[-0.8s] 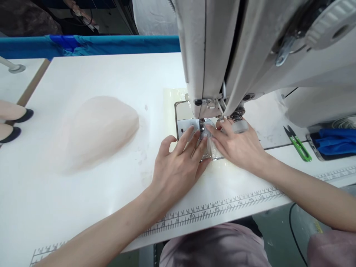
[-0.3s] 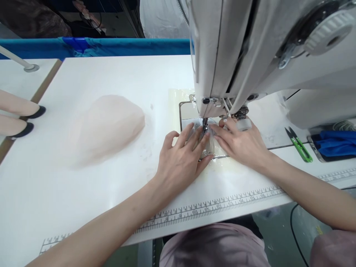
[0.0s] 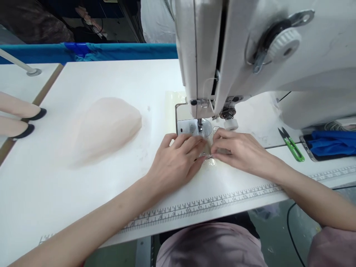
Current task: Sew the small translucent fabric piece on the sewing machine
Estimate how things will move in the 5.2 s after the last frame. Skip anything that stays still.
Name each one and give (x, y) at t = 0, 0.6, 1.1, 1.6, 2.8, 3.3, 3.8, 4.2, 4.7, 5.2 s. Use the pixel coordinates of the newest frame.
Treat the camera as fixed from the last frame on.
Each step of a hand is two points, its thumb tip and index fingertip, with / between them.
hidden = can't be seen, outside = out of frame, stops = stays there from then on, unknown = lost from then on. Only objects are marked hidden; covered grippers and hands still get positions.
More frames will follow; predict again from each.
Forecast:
small translucent fabric piece: (207, 148) (206, 134) (204, 137) (204, 140) (201, 138) (201, 135) (201, 135) (201, 135) (198, 134) (193, 139)
left hand: (202, 155)/(207, 142) (201, 131)/(203, 140) (203, 135)/(201, 148) (197, 154)/(211, 146) (198, 151)/(207, 144) (199, 150)/(206, 140) (201, 146)/(204, 136) (201, 145)/(203, 135) (183, 134)/(184, 127) (183, 136)/(190, 126)
right hand: (213, 155)/(214, 154) (214, 132)/(209, 133) (213, 132)/(210, 134) (215, 143)/(209, 146) (209, 143)/(204, 137) (209, 143)/(205, 135) (208, 140)/(205, 132) (208, 140)/(206, 133) (215, 131)/(214, 130) (220, 144)/(206, 144)

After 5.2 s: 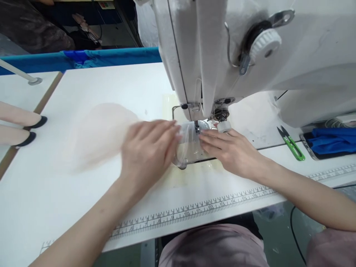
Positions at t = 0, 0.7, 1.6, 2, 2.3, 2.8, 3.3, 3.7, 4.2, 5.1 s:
small translucent fabric piece: (189, 141) (196, 140) (197, 139) (194, 136) (194, 136) (195, 135) (194, 135) (193, 136) (194, 135) (177, 147)
left hand: (179, 138)/(186, 129) (202, 159)/(202, 139) (203, 156)/(204, 137) (197, 156)/(201, 144) (195, 156)/(202, 147) (194, 155)/(199, 145) (195, 151)/(200, 140) (195, 158)/(198, 148) (195, 152)/(197, 140) (163, 147)/(167, 159)
right hand: (216, 145)/(204, 146) (216, 140)/(204, 136) (216, 140)/(204, 136) (212, 144)/(201, 145) (212, 144)/(201, 145) (212, 144)/(202, 143) (212, 140)/(203, 138) (216, 140)/(204, 141) (214, 137)/(203, 138) (204, 149)/(184, 142)

